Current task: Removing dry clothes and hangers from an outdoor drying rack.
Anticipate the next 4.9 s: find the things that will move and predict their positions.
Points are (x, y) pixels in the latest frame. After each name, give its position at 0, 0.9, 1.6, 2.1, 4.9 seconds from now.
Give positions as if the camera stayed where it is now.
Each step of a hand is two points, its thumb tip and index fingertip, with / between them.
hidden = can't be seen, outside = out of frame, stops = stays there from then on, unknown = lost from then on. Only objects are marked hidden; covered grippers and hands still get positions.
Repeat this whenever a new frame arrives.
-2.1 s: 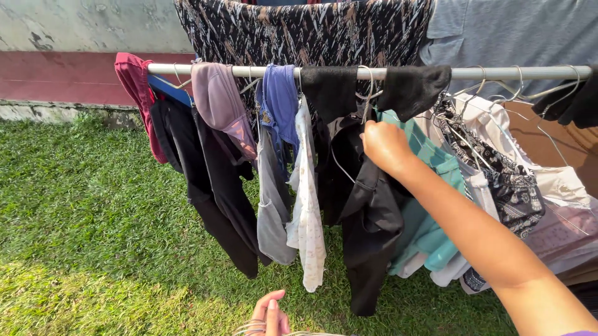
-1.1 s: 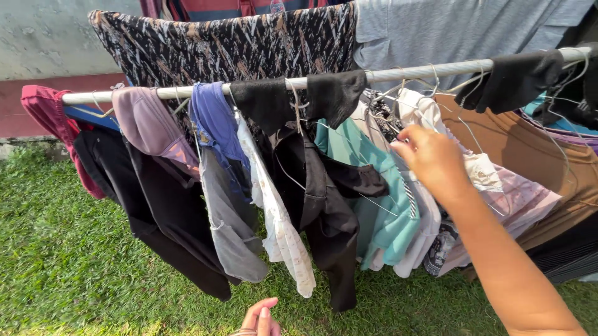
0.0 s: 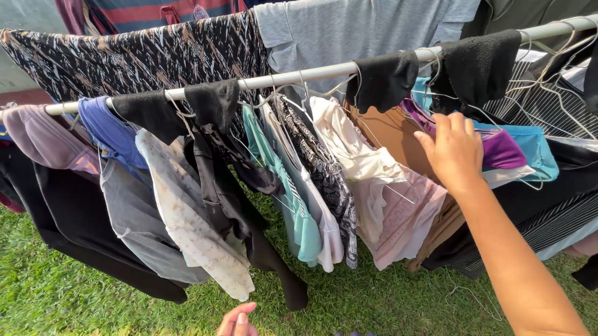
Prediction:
left hand: (242, 314)/(249, 305) (263, 315)/(269, 306) (318, 305)/(323, 298) (380, 306)/(383, 303) unknown
right hand: (419, 130)/(429, 119) (444, 120)/(450, 113) (563, 137)/(566, 129) (589, 135)/outside outside

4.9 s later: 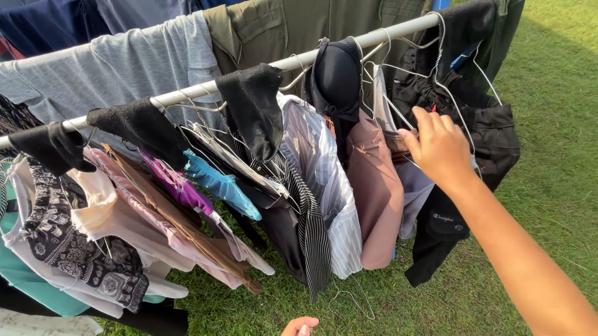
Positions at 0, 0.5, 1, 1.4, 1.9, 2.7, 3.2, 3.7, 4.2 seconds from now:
bunch of wire hangers: hidden hidden hidden (281, 332) outside outside outside (478, 301) (543, 248)
right hand: (404, 131)/(416, 111) (434, 122)/(441, 116) (403, 125)/(409, 128) (390, 132)/(404, 117) (306, 177)/(315, 178) (305, 192)/(324, 174) outside/(393, 326) outside (575, 280)/(568, 266)

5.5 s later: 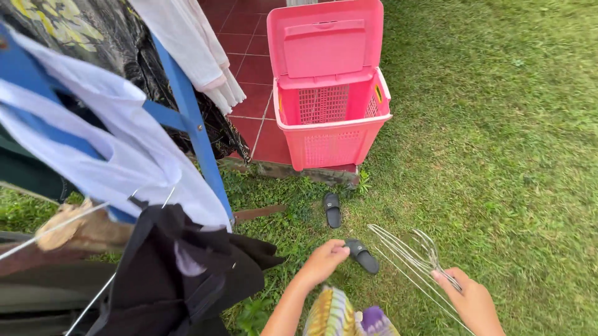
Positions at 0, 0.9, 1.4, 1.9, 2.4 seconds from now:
bunch of wire hangers: (422, 271) (416, 161) (417, 151) (419, 140) (331, 146)
pink laundry basket lid: (325, 42) (340, 23) (324, 50) (313, 57) (315, 95)
left hand: (348, 251)/(344, 243) (322, 94)/(311, 81) (310, 78)/(306, 56) (300, 150)/(303, 138) (302, 181)/(306, 167)
right hand: (438, 277)/(442, 278) (449, 159)/(446, 157) unknown

